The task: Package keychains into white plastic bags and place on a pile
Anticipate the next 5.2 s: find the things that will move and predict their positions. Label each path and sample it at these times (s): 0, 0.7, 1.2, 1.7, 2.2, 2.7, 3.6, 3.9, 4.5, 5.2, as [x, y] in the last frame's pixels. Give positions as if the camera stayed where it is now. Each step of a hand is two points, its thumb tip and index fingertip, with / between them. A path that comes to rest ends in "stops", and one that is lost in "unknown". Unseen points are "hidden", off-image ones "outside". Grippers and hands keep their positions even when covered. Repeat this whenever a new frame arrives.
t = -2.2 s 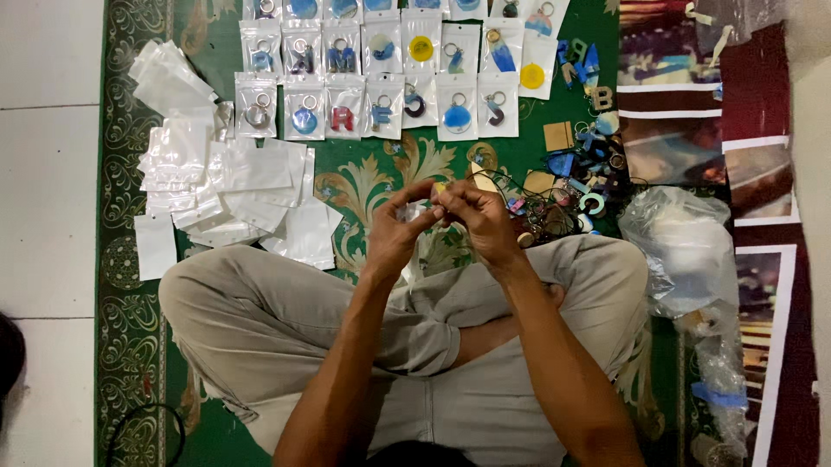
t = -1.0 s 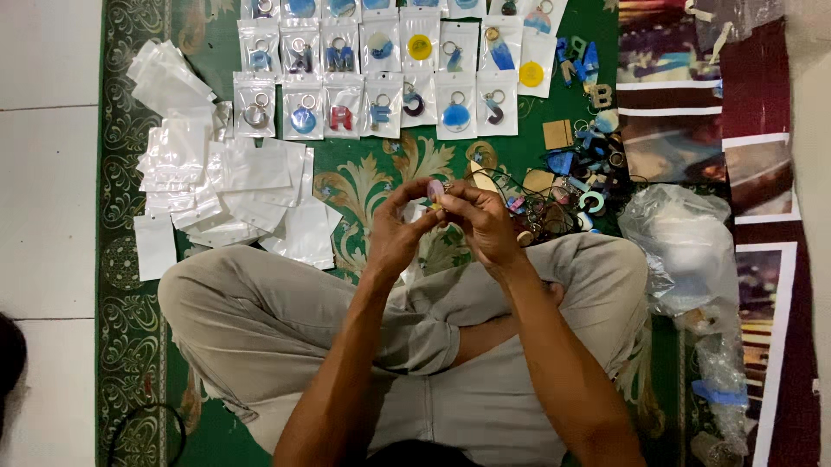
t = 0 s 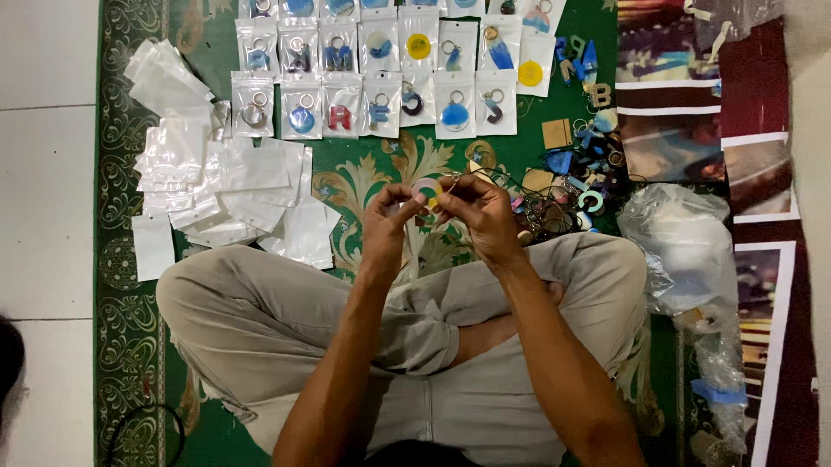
pink and yellow letter C keychain: [428, 196] [427, 205] [439, 212] [441, 213] [441, 217] [444, 219] [435, 219] [432, 216] [434, 216] [435, 206]
small white plastic bag: [412, 244] [409, 246] [409, 253] [407, 259] [402, 263] [401, 266] [395, 263] [395, 261] [397, 261] [405, 258]
left hand: [423, 193]/[416, 193] [420, 195]/[423, 190] [437, 206]/[431, 206] [447, 216]/[446, 198] [448, 219]/[451, 196] [452, 222]/[455, 199] [435, 217]/[442, 201] [429, 214]/[436, 199] [431, 214]/[437, 201] [439, 202]/[434, 198]
right hand: [439, 195]/[441, 190] [438, 202]/[440, 193] [443, 195]/[440, 191] [456, 185]/[452, 189] [457, 181]/[455, 189] [469, 175]/[454, 180] [461, 187]/[461, 193] [465, 190]/[460, 182] [460, 197]/[460, 179] [442, 204]/[438, 184]

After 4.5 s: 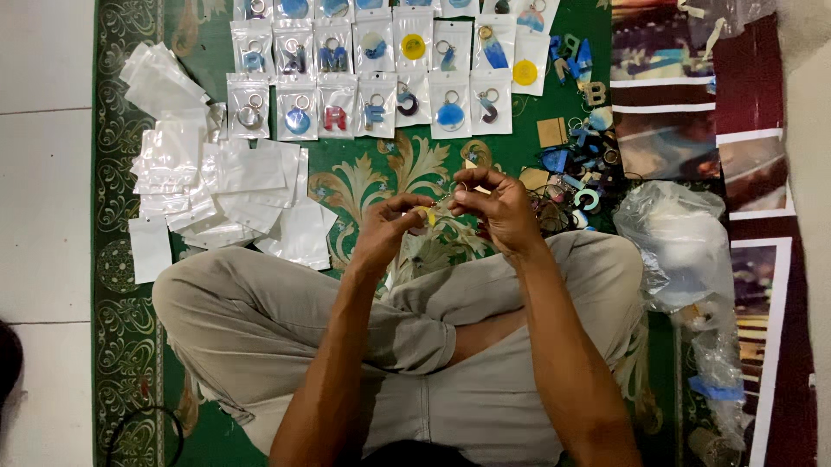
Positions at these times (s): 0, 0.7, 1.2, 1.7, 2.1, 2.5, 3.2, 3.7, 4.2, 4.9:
pink and yellow letter C keychain: [430, 215] [431, 206] [427, 198] [435, 196] [447, 188] [436, 210] [430, 209] [438, 194] [407, 216] [404, 218]
small white plastic bag: [393, 261] [401, 258] [404, 255] [402, 251] [406, 239] [413, 229] [390, 235] [414, 192] [375, 194] [371, 197]
left hand: [427, 213]/[433, 201] [435, 201]/[430, 198] [427, 194]/[426, 195] [408, 197]/[414, 180] [443, 222]/[404, 161] [445, 223]/[406, 153] [448, 240]/[435, 164] [417, 190]/[347, 157] [313, 206]/[376, 160] [349, 175]/[375, 164]
right hand: [455, 197]/[456, 179] [438, 204]/[434, 184] [432, 206]/[424, 190] [442, 197]/[442, 178] [458, 184]/[459, 170] [442, 203]/[432, 191] [423, 223]/[426, 207] [451, 188]/[454, 181] [412, 220]/[422, 216] [407, 217]/[419, 226]

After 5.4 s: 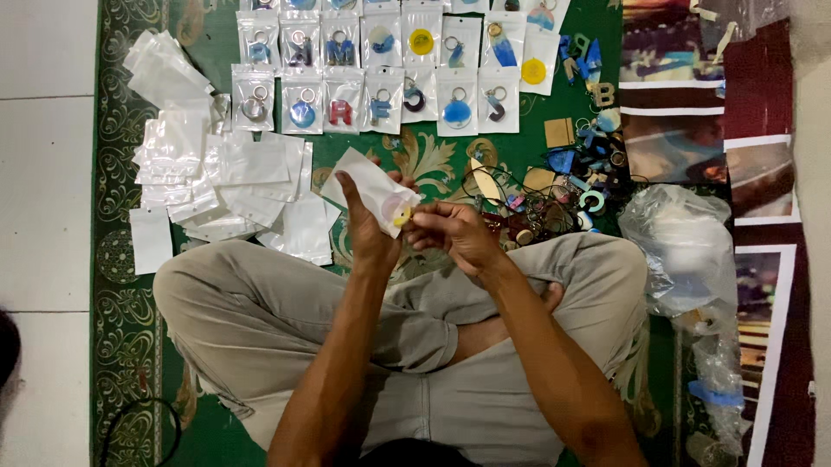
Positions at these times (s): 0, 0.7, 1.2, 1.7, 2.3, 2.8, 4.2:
pink and yellow letter C keychain: [396, 210] [392, 201] [394, 192] [379, 189] [389, 189] [388, 188] [419, 202]
small white plastic bag: [371, 192] [379, 192] [386, 186] [377, 190] [386, 187] [396, 189] [429, 192]
left hand: [335, 176]/[377, 162] [317, 201]/[385, 154] [418, 189]/[422, 170] [390, 182]/[407, 167] [401, 183]/[425, 169] [412, 193]/[433, 177] [431, 206]/[417, 177]
right hand: [412, 215]/[411, 216] [407, 205]/[417, 204] [424, 191]/[417, 197] [415, 217]/[405, 198] [416, 201]/[413, 199] [418, 209]/[410, 212] [458, 175]/[457, 181]

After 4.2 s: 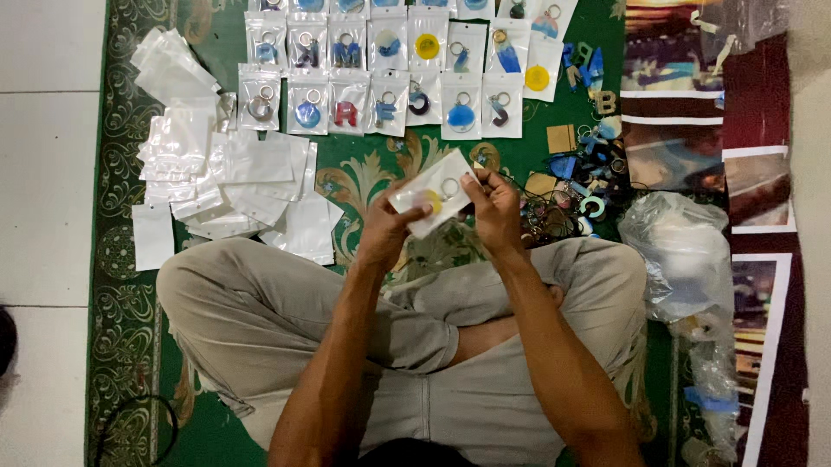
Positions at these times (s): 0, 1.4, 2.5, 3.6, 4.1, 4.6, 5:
pink and yellow letter C keychain: [423, 204] [439, 236] [455, 223] [548, 121] [541, 124] stops
small white plastic bag: [434, 193] [437, 222] [453, 208] [545, 115] [541, 116] stops
small white plastic bag: [260, 158] [260, 158] [260, 158] [260, 158] [260, 158] [260, 158] [286, 161]
left hand: [435, 207]/[422, 179] [441, 196]/[437, 195] [431, 181]/[439, 184] [356, 161]/[342, 145] [333, 163]/[319, 145] [314, 169]/[297, 143] [314, 181]/[291, 158]
right hand: [463, 177]/[462, 184] [431, 195]/[448, 213] [450, 189]/[469, 206] [557, 100]/[573, 90] [551, 115]/[570, 96] [434, 145]/[439, 124] [381, 207]/[382, 192]

